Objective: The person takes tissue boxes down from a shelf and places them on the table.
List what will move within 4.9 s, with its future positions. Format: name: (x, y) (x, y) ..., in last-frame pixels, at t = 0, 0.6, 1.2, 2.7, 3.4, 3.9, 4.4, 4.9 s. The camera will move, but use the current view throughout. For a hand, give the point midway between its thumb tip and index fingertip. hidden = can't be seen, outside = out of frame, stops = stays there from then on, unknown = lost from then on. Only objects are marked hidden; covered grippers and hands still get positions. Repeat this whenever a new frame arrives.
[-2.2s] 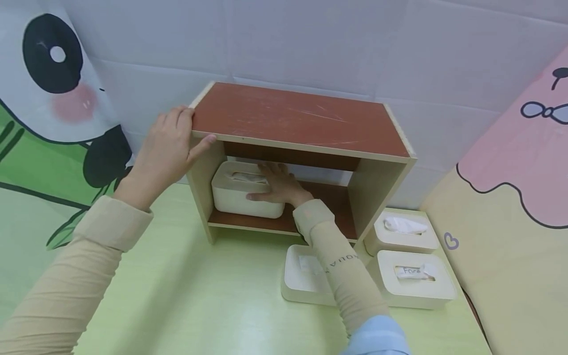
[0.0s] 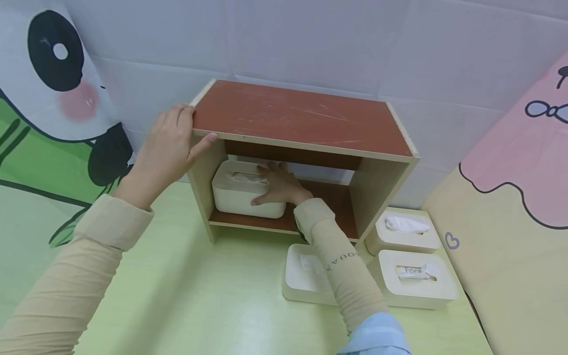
cream tissue box: (249, 189) (249, 191) (249, 200) (236, 237) (232, 254) (229, 262) stops
right hand: (246, 183) (246, 186) (247, 197) (236, 235) (231, 252) (227, 259) stops

